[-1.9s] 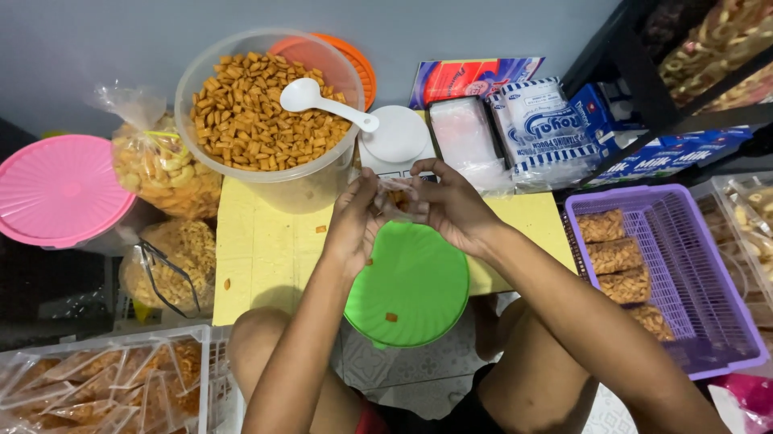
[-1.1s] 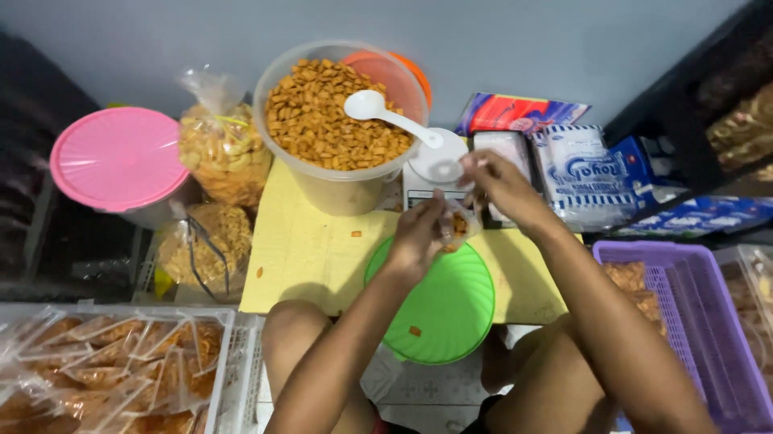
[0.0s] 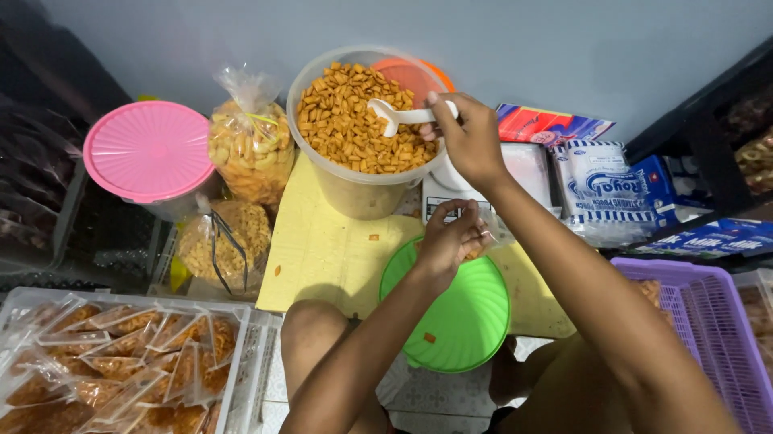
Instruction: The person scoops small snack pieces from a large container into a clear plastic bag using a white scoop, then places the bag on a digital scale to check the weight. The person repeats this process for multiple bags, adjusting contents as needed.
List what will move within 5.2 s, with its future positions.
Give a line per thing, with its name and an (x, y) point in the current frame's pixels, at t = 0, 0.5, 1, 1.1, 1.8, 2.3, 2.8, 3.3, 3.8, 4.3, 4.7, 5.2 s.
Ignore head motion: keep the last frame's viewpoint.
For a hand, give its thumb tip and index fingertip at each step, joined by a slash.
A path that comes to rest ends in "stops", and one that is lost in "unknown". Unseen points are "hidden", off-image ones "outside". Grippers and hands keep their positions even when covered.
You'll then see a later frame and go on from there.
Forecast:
white plastic scoop: (407, 117) (441, 115) (527, 166) (547, 184) (565, 212) (564, 206) (492, 129) (433, 143) (435, 144) (442, 145) (459, 138) (561, 162)
small clear plastic snack bag: (476, 242) (479, 224) (460, 237) (463, 239) (465, 244) (465, 240) (465, 237) (459, 243) (464, 238) stops
left hand: (473, 203)/(468, 202) (466, 200)/(463, 195) (453, 201)/(446, 192) (452, 200)/(445, 190) (461, 198)/(452, 188) (459, 198)/(451, 190) (462, 196)/(456, 189) (461, 199)/(455, 190) (464, 199)/(459, 191) (463, 198)/(457, 191) stops
right hand: (432, 96)/(423, 108) (517, 96)/(495, 106) (631, 147)/(596, 158) (656, 157)/(617, 170) (604, 213)/(608, 204) (634, 216)/(615, 211) (543, 154)/(524, 143) (463, 145)/(454, 144) (483, 142)/(468, 139) (505, 138)/(483, 136) (533, 134)/(509, 133) (659, 147)/(627, 151)

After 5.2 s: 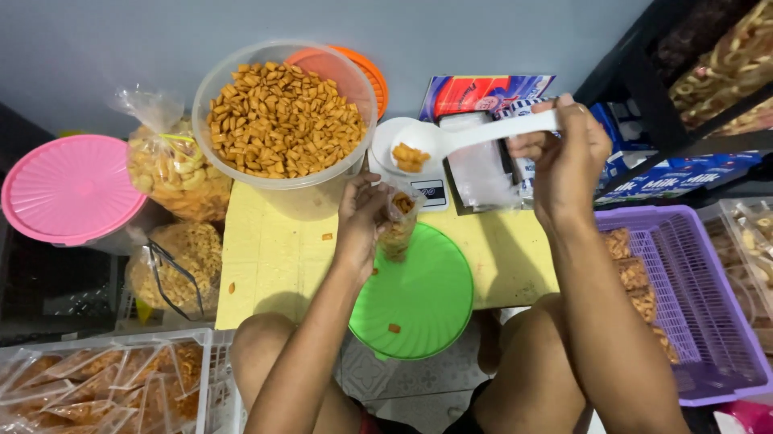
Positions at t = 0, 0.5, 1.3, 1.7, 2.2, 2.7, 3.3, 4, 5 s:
white plastic scoop: (467, 136) (470, 167) (459, 199) (459, 197) (359, 112) (340, 122) (339, 129) stops
small clear plastic snack bag: (399, 223) (398, 227) (398, 226) (397, 227) (395, 227) (394, 225) (403, 226) (419, 221) (452, 233)
left hand: (383, 187)/(379, 179) (383, 187)/(378, 181) (385, 187)/(380, 180) (384, 187)/(378, 180) (385, 186)/(380, 177) (384, 191)/(375, 178) (388, 190)/(380, 179) (399, 199)/(392, 186) (402, 194)/(399, 188)
right hand: (564, 103)/(536, 112) (532, 130)/(507, 145) (484, 242)/(493, 195) (484, 239)/(498, 195) (407, 130)/(397, 124) (414, 142)/(416, 114) (420, 223)/(414, 209) (441, 213)/(442, 202) (456, 205)/(455, 211)

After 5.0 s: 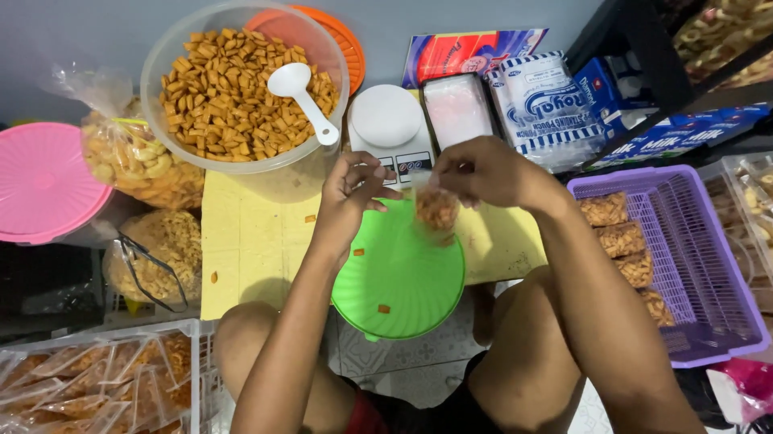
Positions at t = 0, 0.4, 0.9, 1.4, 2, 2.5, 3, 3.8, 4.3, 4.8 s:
small clear plastic snack bag: (436, 210) (406, 100) (405, 114) (396, 110) (398, 110) (399, 113) (399, 112) (474, 130) (484, 142) (456, 164)
left hand: (379, 170)/(376, 164) (376, 169)/(372, 166) (378, 168)/(373, 162) (372, 168)/(369, 162) (373, 168)/(369, 162) (373, 169)/(369, 163) (373, 170)/(368, 163) (364, 160)/(360, 153) (368, 163)/(362, 156) (376, 168)/(372, 160)
right hand: (439, 179)/(438, 185) (451, 89)/(453, 96) (447, 126)/(447, 125) (431, 127)/(441, 127) (426, 127)/(448, 124) (432, 142)/(443, 135) (446, 135)/(443, 138) (495, 93)/(498, 104) (512, 105)/(513, 113) (473, 128)/(476, 134)

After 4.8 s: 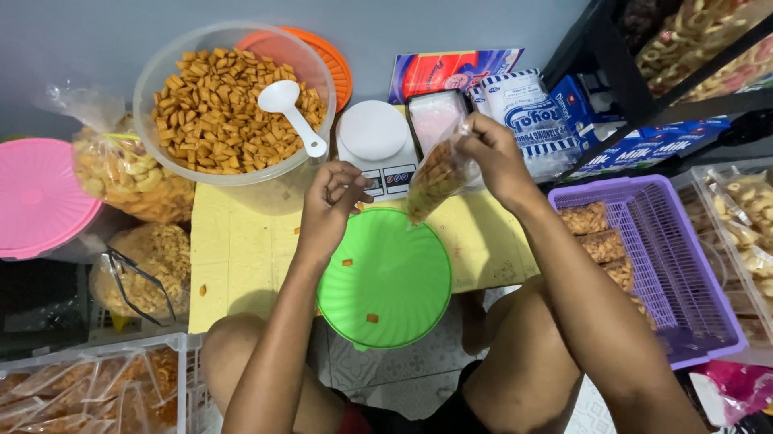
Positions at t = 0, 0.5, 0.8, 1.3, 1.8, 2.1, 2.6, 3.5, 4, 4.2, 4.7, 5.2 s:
small clear plastic snack bag: (438, 175) (428, 146) (406, 120) (432, 95) (469, 98) (462, 105) (407, 99) (389, 136) stops
left hand: (362, 180)/(358, 172) (362, 179)/(358, 171) (356, 175)/(352, 167) (425, 227)/(412, 201) (440, 200)/(408, 178) (430, 192)/(409, 176) (416, 243)/(415, 229) (428, 262)/(433, 251) stops
right hand: (454, 141)/(456, 146) (444, 123)/(446, 131) (439, 91)/(435, 92) (478, 79)/(479, 80) (519, 87)/(519, 96) (510, 88)/(508, 96) (436, 88)/(433, 92) (436, 116)/(442, 129) stops

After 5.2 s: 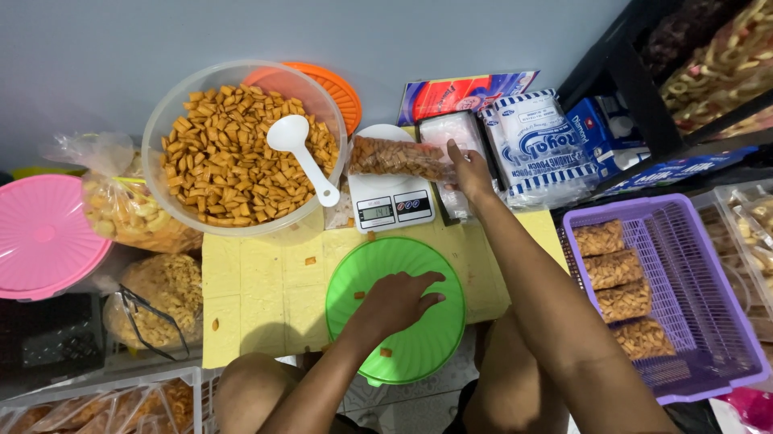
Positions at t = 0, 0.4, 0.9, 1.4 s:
small clear plastic snack bag: (400, 158) (399, 158) (408, 158) (426, 280)
left hand: (439, 297)/(444, 283) (431, 292)/(434, 278) (373, 241)/(377, 217) (422, 276)/(412, 234)
right hand: (448, 140)/(454, 156) (441, 142)/(451, 160) (440, 153)/(444, 159) (451, 252)/(444, 251)

